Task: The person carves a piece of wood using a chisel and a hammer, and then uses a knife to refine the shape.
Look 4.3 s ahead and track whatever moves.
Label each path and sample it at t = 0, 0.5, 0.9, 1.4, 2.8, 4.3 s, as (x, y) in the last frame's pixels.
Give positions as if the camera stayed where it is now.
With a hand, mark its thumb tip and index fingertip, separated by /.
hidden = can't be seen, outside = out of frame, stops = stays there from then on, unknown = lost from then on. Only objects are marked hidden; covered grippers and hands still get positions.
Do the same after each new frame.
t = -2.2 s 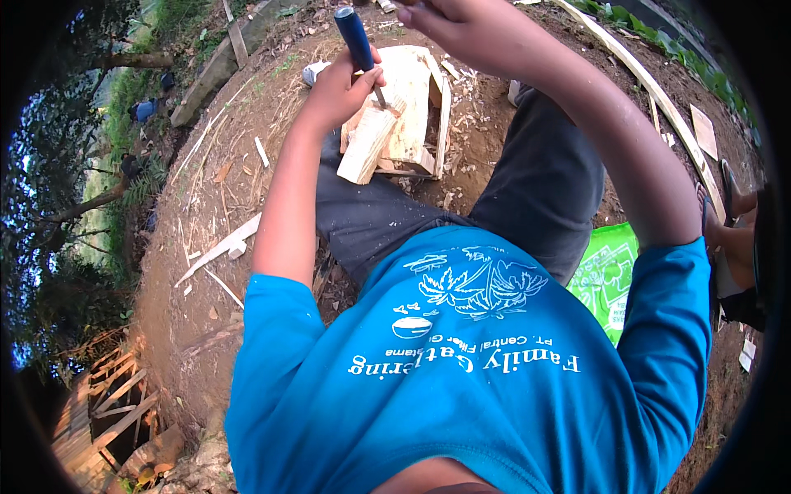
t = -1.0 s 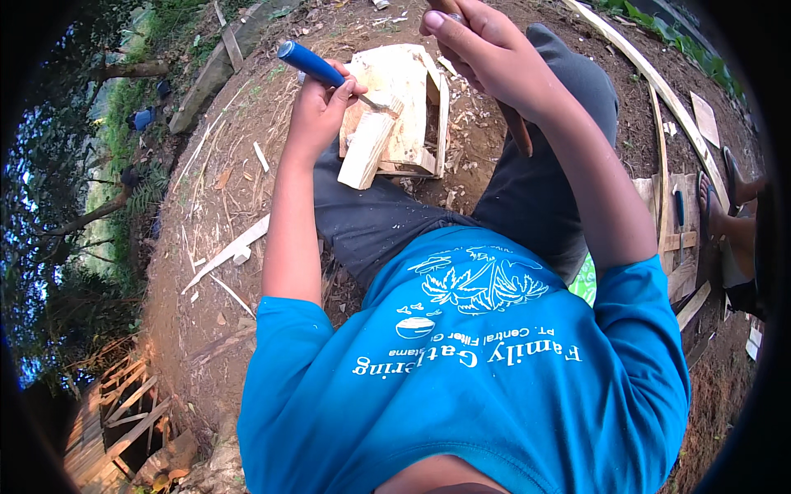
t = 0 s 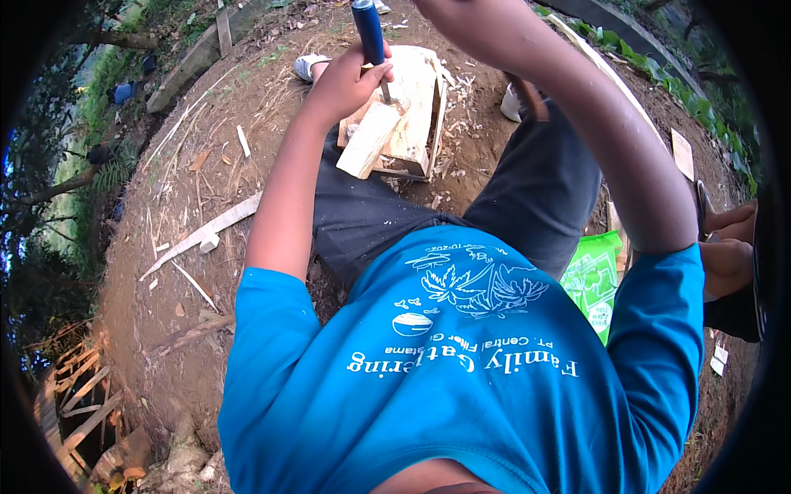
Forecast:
blue-handled chisel: (374, 49) (374, 45) (400, 50) (422, 46) (405, 52) (428, 112)
wooden-handled hammer: (526, 94) (538, 76) (462, 82) (466, 74) (468, 91) (601, 191)
carved wooden block: (370, 137) (370, 137) (370, 137) (384, 130) (379, 123) (388, 125)
left hand: (387, 67)/(386, 56) (387, 61)/(386, 53) (408, 78)/(397, 56) (396, 149)/(370, 115) (386, 138)/(360, 109) (413, 151)/(405, 157)
right hand: outside outside/(426, 7) (376, 21)/outside outside/(420, 7) (380, 28)/(391, 21) (596, 162)/(595, 164)

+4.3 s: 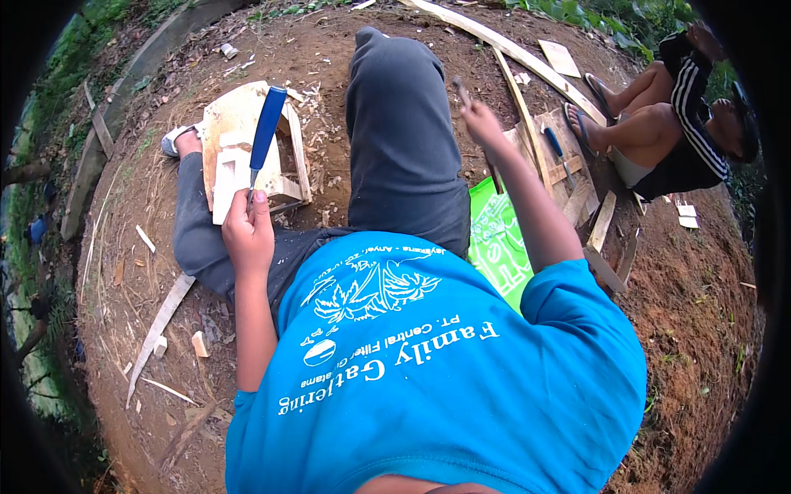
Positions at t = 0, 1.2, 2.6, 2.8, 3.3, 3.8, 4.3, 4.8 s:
blue-handled chisel: (261, 146) (305, 134) (271, 144) (275, 142) (309, 108) (278, 138) stops
carved wooden block: (231, 177) (227, 173) (254, 167) stops
left hand: (260, 189)/(260, 196) (254, 183)/(197, 169) (257, 193)/(232, 161) stops
right hand: (459, 106)/(461, 108) (359, 134)/(300, 126) (305, 127)/(279, 137) (308, 125)/(277, 138) (335, 102)/(303, 101) (306, 127)/(296, 130) (313, 122)/(293, 126) (313, 121)/(291, 125)

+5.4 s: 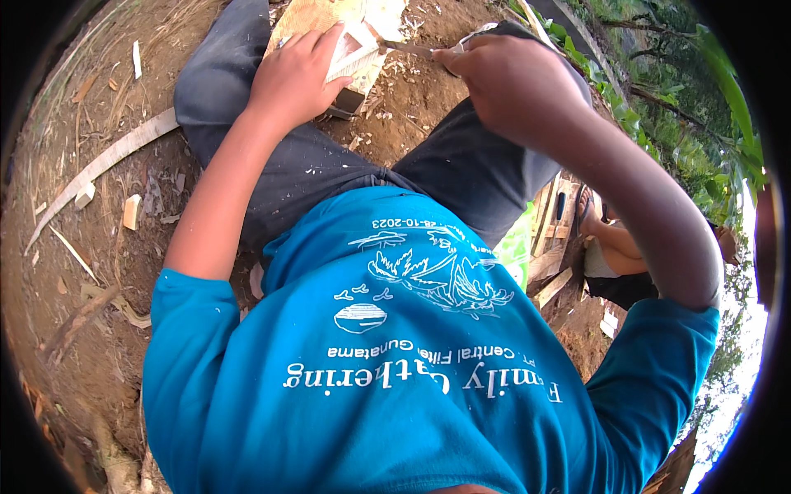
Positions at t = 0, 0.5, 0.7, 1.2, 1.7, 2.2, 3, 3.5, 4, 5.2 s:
blue-handled chisel: (433, 53) (455, 56) (457, 54) (428, 44) (455, 41) (463, 39) (418, 41) (454, 34) (472, 54) (413, 47)
carved wooden block: (352, 52) (350, 52) (349, 51) (349, 52) (352, 54) (346, 53) (354, 53) (348, 54) (340, 51) (330, 49)
left hand: (345, 73)/(341, 25) (348, 75)/(341, 25) (343, 74)/(334, 30) (345, 74)/(335, 31) (346, 76)/(339, 30) (341, 79)/(334, 32) (345, 82)/(337, 33) (344, 82)/(332, 33) (333, 77)/(311, 43) (323, 78)/(317, 27)
right hand: (480, 73)/(443, 55) (487, 73)/(463, 55) (492, 68)/(466, 49) (481, 64)/(446, 47) (491, 53)/(460, 36) (515, 56)/(514, 62) (470, 48)/(451, 39) (483, 44)/(456, 28) (516, 76)/(479, 52) (464, 95)/(453, 80)

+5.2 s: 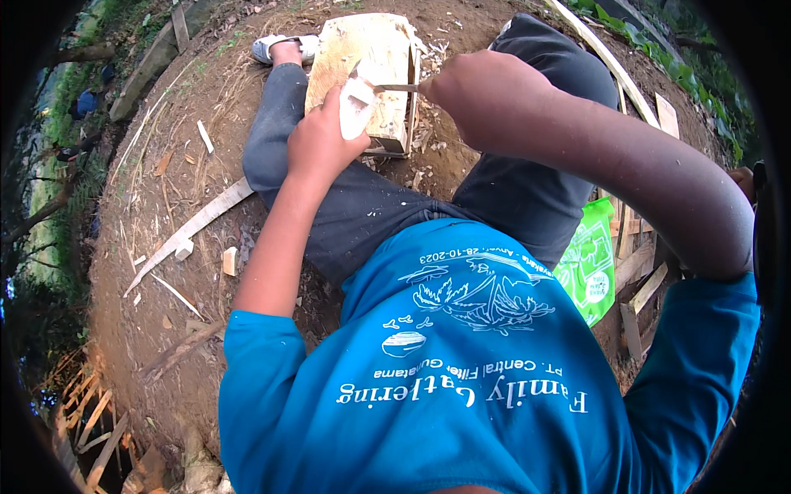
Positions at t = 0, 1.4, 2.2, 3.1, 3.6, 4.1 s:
blue-handled chisel: (410, 88) (456, 86) (404, 79) (400, 73) (406, 73) (421, 63)
right hand: (473, 117)/(459, 105) (495, 93)/(462, 82) (450, 73)/(420, 70) (474, 71)/(463, 70) (448, 73)/(429, 70) (453, 70)/(416, 60)

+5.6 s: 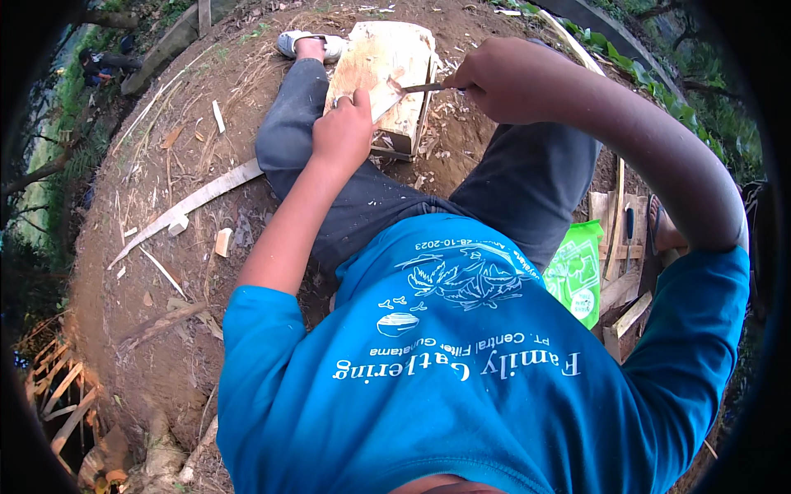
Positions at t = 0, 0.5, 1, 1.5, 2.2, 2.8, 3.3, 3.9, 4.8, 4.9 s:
blue-handled chisel: (442, 86) (429, 84) (451, 74) (456, 81) (439, 77) (471, 74) (457, 148) (458, 151) (486, 150) (480, 148)
carved wooden block: (379, 101) (380, 101) (378, 99) (381, 100) (379, 98) (364, 118) (374, 115) stops
left hand: (374, 126)/(358, 102) (375, 125)/(358, 105) (375, 131)/(356, 103) (372, 132)/(356, 106) (375, 129)/(356, 108) (361, 123)/(353, 109) (362, 122)/(343, 107) (369, 207)/(358, 183) (338, 276)/(338, 285) (337, 282)/(340, 292)
right hand: (481, 86)/(459, 88) (486, 102)/(489, 105) (480, 71)/(471, 75) (491, 77)/(460, 71) (474, 79)/(477, 82) (494, 102)/(474, 74) (468, 177)/(459, 150) (457, 165)/(453, 150) (500, 155)/(483, 146) (494, 156)/(477, 147)

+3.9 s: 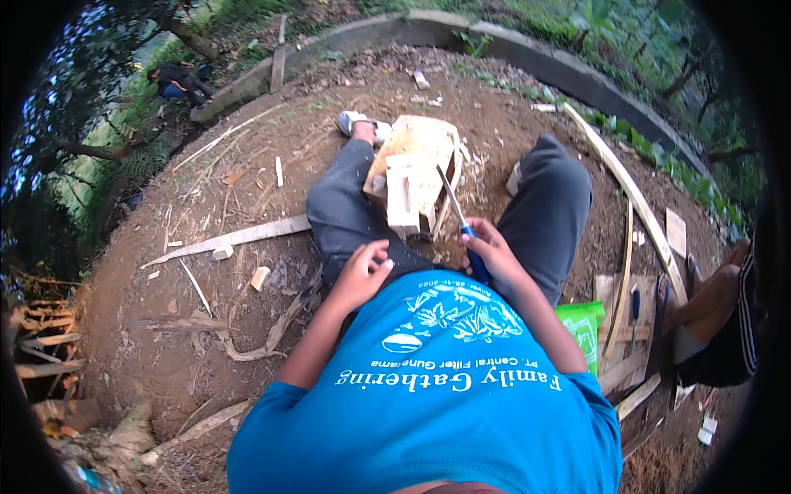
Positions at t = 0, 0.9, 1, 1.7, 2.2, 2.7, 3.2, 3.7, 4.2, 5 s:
blue-handled chisel: (465, 227) (485, 226) (480, 224) (473, 225) (473, 225) (464, 199) (471, 161) (485, 175) stops
carved wooden block: (402, 193) (402, 193) (402, 193) (402, 193) (402, 193) (402, 193) (402, 193) (402, 193) (407, 191) (405, 170)
left hand: (390, 264)/(385, 244) (353, 318)/(351, 327) (351, 324)/(352, 335) (371, 249)/(370, 256) (377, 241)/(377, 246) (375, 252)/(376, 254) (372, 265)/(375, 265) (342, 369)/(345, 375) (387, 222)/(407, 181) (412, 188)/(422, 153)
right hand: (462, 237)/(462, 226) (494, 230)/(484, 223) (489, 231)/(479, 224) (478, 233)/(471, 228) (476, 230)/(472, 228) (488, 225)/(481, 191) (488, 158)/(496, 146) (507, 171)/(510, 160) (507, 173)/(509, 161) (511, 166)/(511, 153)

